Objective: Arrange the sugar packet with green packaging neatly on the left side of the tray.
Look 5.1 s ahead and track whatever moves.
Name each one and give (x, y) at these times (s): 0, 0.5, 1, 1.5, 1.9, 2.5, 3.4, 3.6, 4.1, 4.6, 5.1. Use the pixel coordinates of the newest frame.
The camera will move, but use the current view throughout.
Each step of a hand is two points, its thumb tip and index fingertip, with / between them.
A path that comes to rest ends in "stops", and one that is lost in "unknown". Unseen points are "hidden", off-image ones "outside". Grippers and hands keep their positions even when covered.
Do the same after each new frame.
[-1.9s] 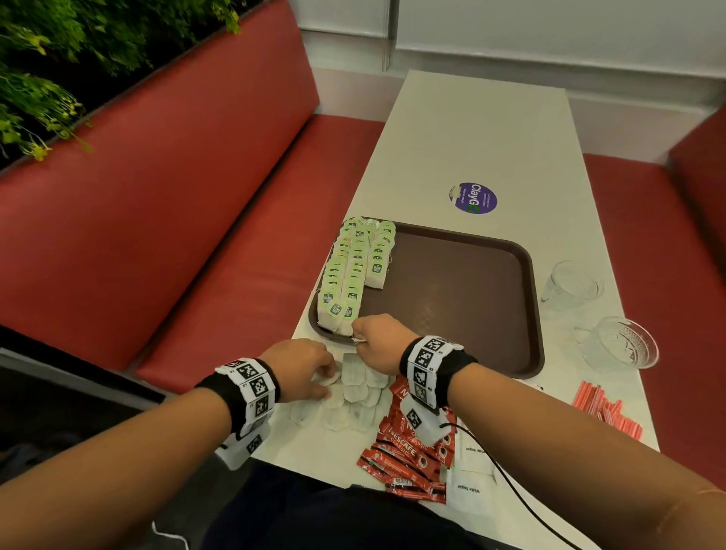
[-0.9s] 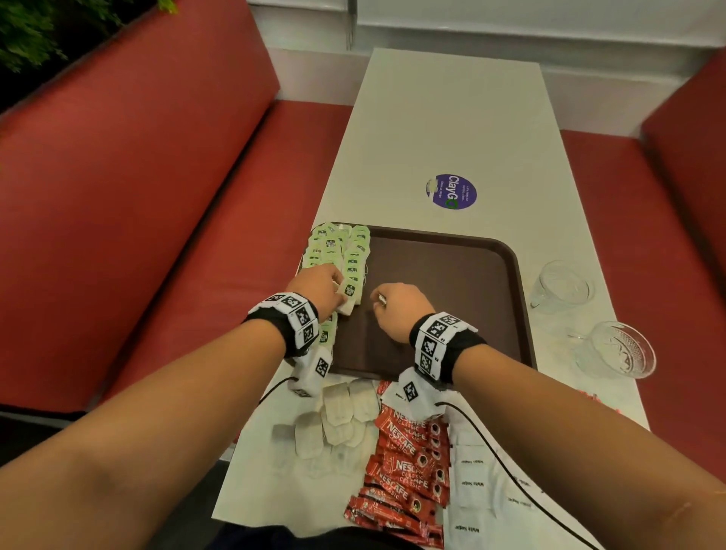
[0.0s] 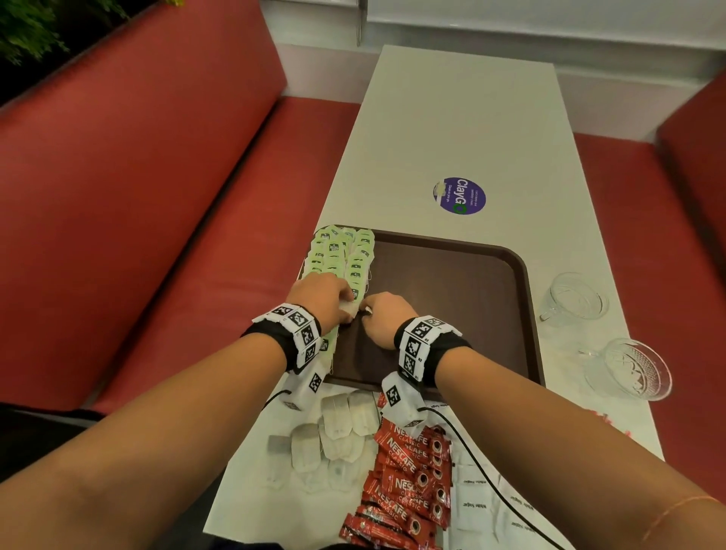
green-tagged white sachet: (366, 310) (363, 305) (348, 313) (354, 315) (350, 311) (350, 311) hidden hidden hidden hidden hidden
green-tagged white sachet: hidden hidden hidden hidden (336, 417) (337, 424) (346, 339) (344, 321) (347, 317) (350, 326) hidden
green-tagged white sachet: hidden hidden hidden hidden (362, 412) (356, 416) (369, 351) (370, 337) (371, 335) (366, 332) (357, 319)
left hand: (351, 315)/(350, 298) (358, 304)/(360, 302) (349, 301)/(352, 300) (356, 327)/(355, 312) (345, 355)/(343, 344) (342, 440)/(340, 416) (349, 346)/(349, 341) (342, 321)/(341, 313) (346, 312)/(339, 298) (355, 333)/(354, 316) (356, 314)/(356, 313)
right hand: (366, 317)/(359, 309) (357, 309)/(367, 306) (376, 319)/(367, 308) (372, 322)/(365, 305) (361, 367)/(363, 360) (358, 424)/(360, 408) (349, 352)/(354, 353) (363, 340)/(362, 327) (368, 342)/(363, 320) (363, 342)/(371, 318) (348, 331)/(361, 329)

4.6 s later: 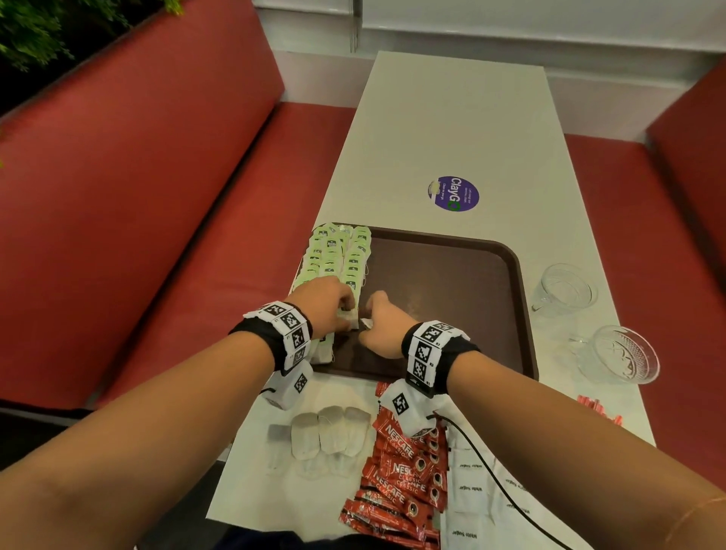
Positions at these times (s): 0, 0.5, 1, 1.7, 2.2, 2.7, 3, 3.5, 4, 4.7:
green-tagged white sachet: (364, 323) (354, 310) (346, 319) (346, 322) (346, 322) (346, 322) (346, 322) hidden hidden hidden
green-tagged white sachet: (332, 429) (332, 429) (332, 429) (332, 429) (332, 431) (322, 395) (331, 379) (340, 335) (348, 332) hidden
green-tagged white sachet: (355, 430) (355, 430) (355, 430) (355, 430) (347, 418) (338, 405) (353, 378) (370, 353) (366, 344) (358, 326)
left hand: (353, 325)/(352, 308) (353, 305)/(354, 303) (347, 310)/(343, 298) (325, 371)/(326, 361) (335, 465)/(328, 425) (326, 399)/(327, 395) (330, 379)/(329, 375) (335, 329)/(337, 321) (350, 320)/(346, 305) (358, 332)/(359, 327)
right hand: (361, 334)/(369, 310) (346, 323)/(359, 320) (372, 329)/(361, 324) (349, 382)/(353, 385) (345, 469)/(349, 421) (340, 419)/(355, 416) (339, 391)/(347, 378) (370, 356)/(363, 348) (364, 347)/(360, 337) (356, 334)/(363, 317)

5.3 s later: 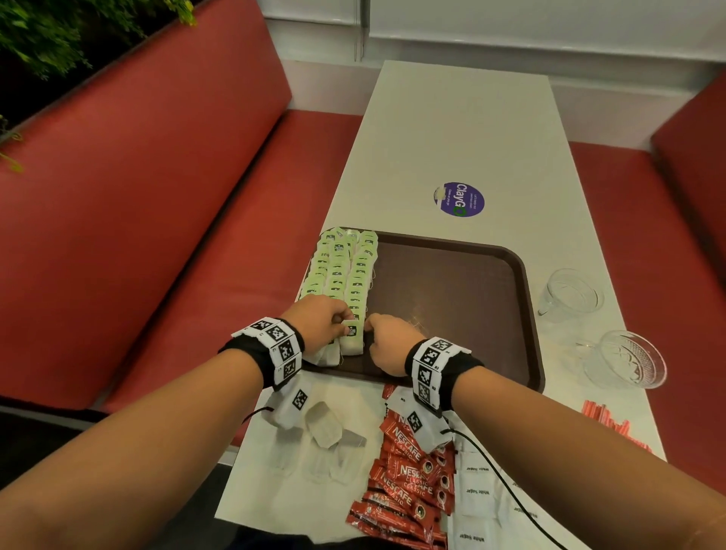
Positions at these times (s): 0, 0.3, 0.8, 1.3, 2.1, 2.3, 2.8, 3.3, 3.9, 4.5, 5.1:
green-tagged white sachet: (286, 451) (286, 451) (286, 451) (287, 441) (300, 441) (299, 446) (319, 392) (349, 347) (353, 351) hidden hidden
green-tagged white sachet: (323, 424) (323, 424) (323, 424) (322, 426) (329, 405) (330, 405) (335, 396) (369, 351) (378, 348) (368, 335) (353, 346)
left hand: (347, 330)/(351, 326) (357, 340)/(355, 331) (348, 344)/(346, 335) (279, 463)/(280, 443) (289, 450)/(287, 439) (288, 481)/(283, 456) (314, 401)/(312, 401) (343, 341)/(344, 340) (355, 364)/(357, 344) (370, 344)/(372, 334) (351, 340)/(351, 329)
right hand: (374, 344)/(366, 330) (371, 346)/(367, 340) (350, 361)/(352, 347) (318, 447)/(328, 428) (327, 419)/(346, 423) (328, 413)/(349, 417) (323, 416)/(318, 395) (359, 362)/(362, 355) (377, 357)/(364, 338) (363, 352)/(371, 324) (378, 345)/(370, 345)

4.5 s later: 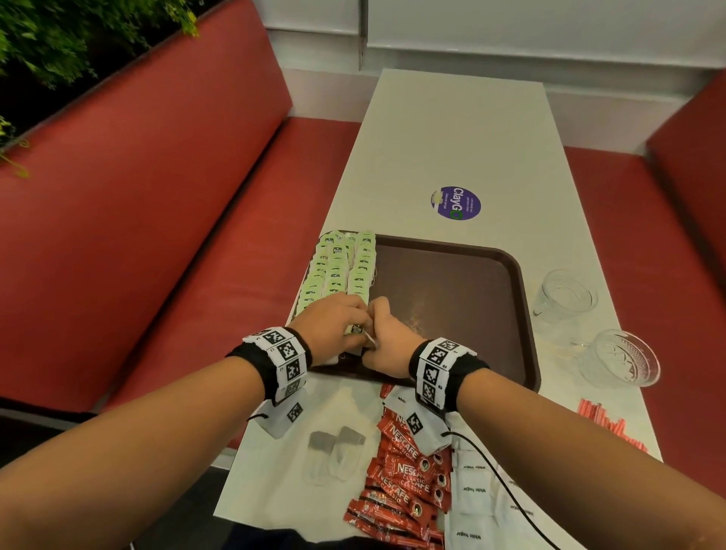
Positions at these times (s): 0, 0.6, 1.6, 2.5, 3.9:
green-tagged white sachet: (365, 335) (351, 346) (350, 343) (350, 343) hidden
green-tagged white sachet: (319, 456) (319, 456) (319, 456) (313, 440) (351, 349)
green-tagged white sachet: (346, 451) (346, 451) (346, 451) (334, 418) (374, 342)
left hand: (367, 344)/(369, 334) (349, 340)/(349, 330) (321, 415)/(320, 410) (313, 453)/(311, 438) (355, 340)/(348, 325)
right hand: (361, 351)/(368, 324) (376, 345)/(368, 345) (338, 436)/(350, 429) (349, 421)/(336, 404) (382, 334)/(375, 336)

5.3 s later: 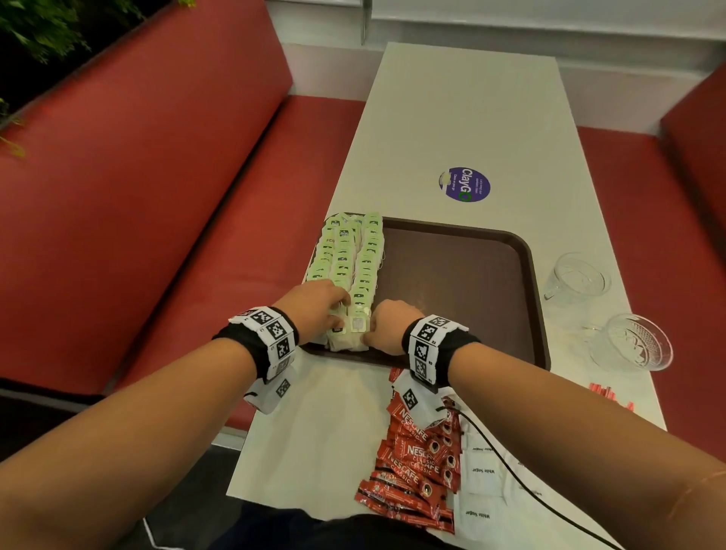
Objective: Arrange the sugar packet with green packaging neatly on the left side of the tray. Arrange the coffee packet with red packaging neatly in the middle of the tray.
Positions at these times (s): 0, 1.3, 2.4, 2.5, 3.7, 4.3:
red Nescafe coffee stick: hidden hidden (426, 418) (424, 416) (419, 252) hidden
red Nescafe coffee stick: hidden hidden (458, 392) (455, 397) (458, 258) (456, 263)
left hand: (341, 323)/(346, 306) (407, 427)/(420, 406) (414, 434)/(412, 429) (420, 419)/(414, 413) (398, 244)/(399, 250) (458, 225)/(452, 229)
right hand: (364, 335)/(379, 335) (431, 398)/(429, 383) (446, 411)/(447, 398) (439, 422)/(443, 410) (465, 267)/(470, 268) (465, 266)/(462, 269)

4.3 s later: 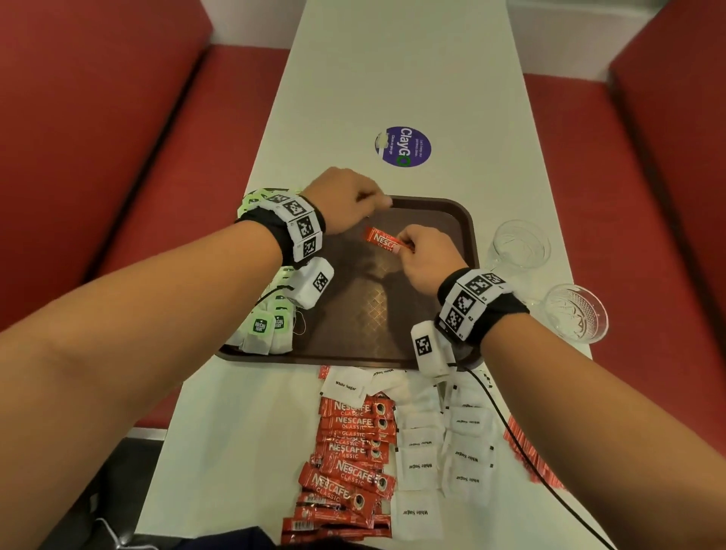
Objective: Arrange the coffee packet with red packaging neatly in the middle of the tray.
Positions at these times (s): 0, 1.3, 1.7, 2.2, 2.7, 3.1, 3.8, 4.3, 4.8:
red Nescafe coffee stick: (387, 242) (358, 223) (349, 222) stops
red Nescafe coffee stick: hidden hidden hidden (326, 498) (322, 471) (320, 458) (317, 333) (352, 287) (349, 231)
red Nescafe coffee stick: hidden hidden hidden (344, 478) (332, 448) (338, 433) (373, 335) (377, 287) (391, 239)
left hand: (385, 198)/(382, 202) (338, 219)/(341, 220) (348, 255)/(352, 256) (329, 532)/(318, 498) (311, 507)/(314, 469) (306, 458)/(304, 445) (289, 323)/(297, 323) (328, 282)/(333, 285) (330, 222)/(331, 223)
right hand: (396, 245)/(394, 248) (379, 371)/(377, 360) (373, 361)/(372, 357) (343, 503)/(357, 470) (341, 498)/(352, 474) (347, 471)/(356, 459) (386, 350)/(384, 345) (365, 291)/(363, 299) (391, 247)/(396, 263)

